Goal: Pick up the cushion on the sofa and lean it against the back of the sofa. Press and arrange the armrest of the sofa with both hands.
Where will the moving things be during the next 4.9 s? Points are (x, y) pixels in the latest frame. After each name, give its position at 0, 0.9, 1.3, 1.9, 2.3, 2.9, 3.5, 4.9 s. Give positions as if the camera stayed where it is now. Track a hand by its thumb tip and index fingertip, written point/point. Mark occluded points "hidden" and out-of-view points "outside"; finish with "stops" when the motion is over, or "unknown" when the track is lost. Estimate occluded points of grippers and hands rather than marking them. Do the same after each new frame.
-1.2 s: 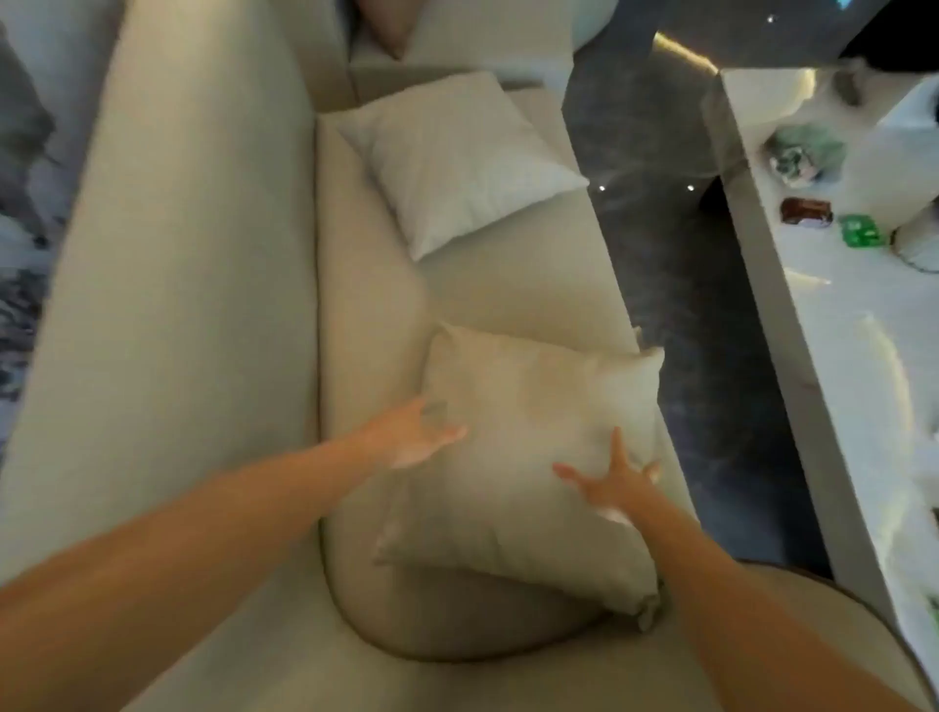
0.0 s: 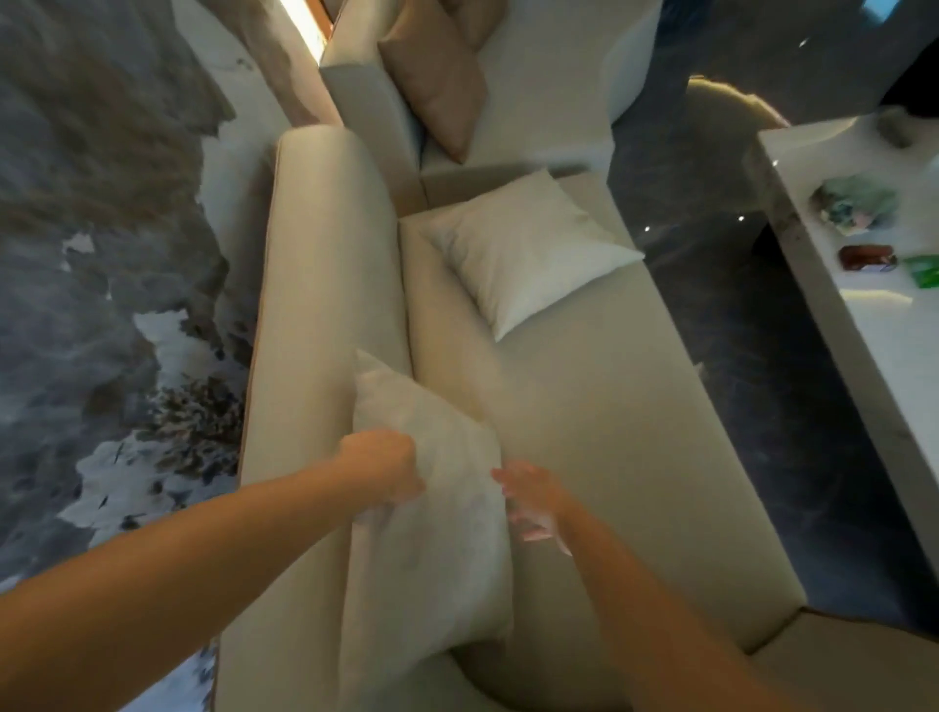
beige square cushion: (425, 529) hidden hidden (441, 463) stops
off-white square cushion: (528, 250) (512, 252) (445, 208) (385, 242) stops
cream sofa section with curved armrest: (550, 426) (550, 426) (550, 426) (550, 426) (550, 426) outside outside (387, 531)
left hand: (425, 475)/(402, 448) (489, 299)/(485, 303) (422, 227)/(423, 230) (358, 300)/(363, 291) (333, 648)/(321, 628) outside outside (244, 604)/(226, 556)
right hand: (493, 468)/(498, 460) (516, 300)/(546, 284) (445, 281)/(438, 276) (396, 323)/(393, 317) (516, 671)/(519, 654) outside outside (315, 687)/(367, 621)

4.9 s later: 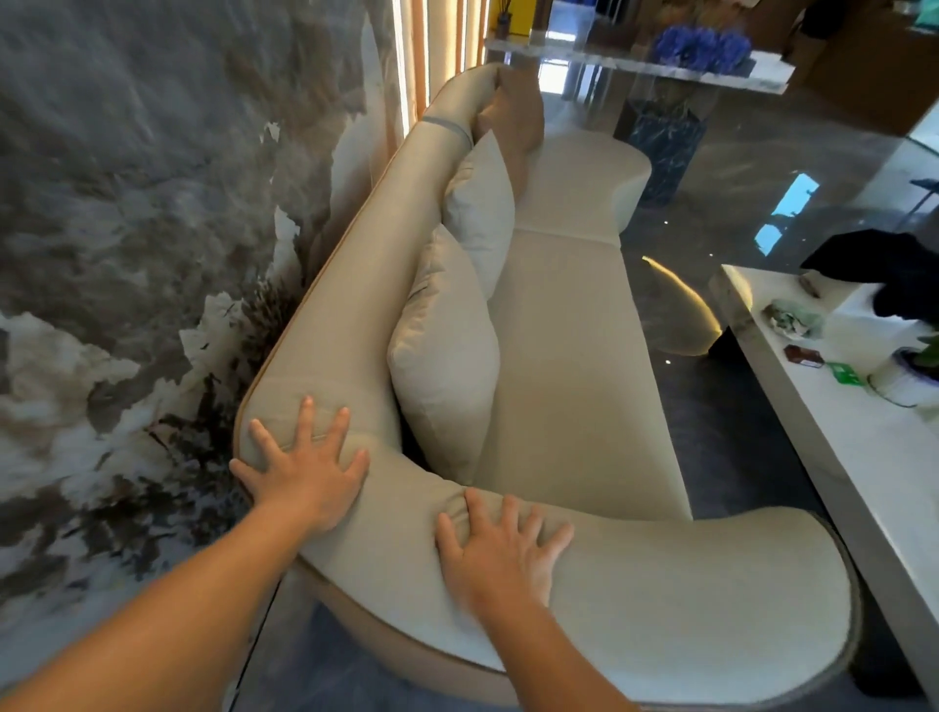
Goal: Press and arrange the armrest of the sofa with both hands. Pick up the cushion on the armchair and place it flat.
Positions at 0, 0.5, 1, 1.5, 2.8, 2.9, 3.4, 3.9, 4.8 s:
cream sofa section with curved armrest: (531, 389) (607, 390) (607, 390) hidden hidden hidden hidden hidden hidden
left hand: (364, 447)/(341, 409) outside/(460, 682) unknown
right hand: (444, 516)/(472, 490) outside unknown

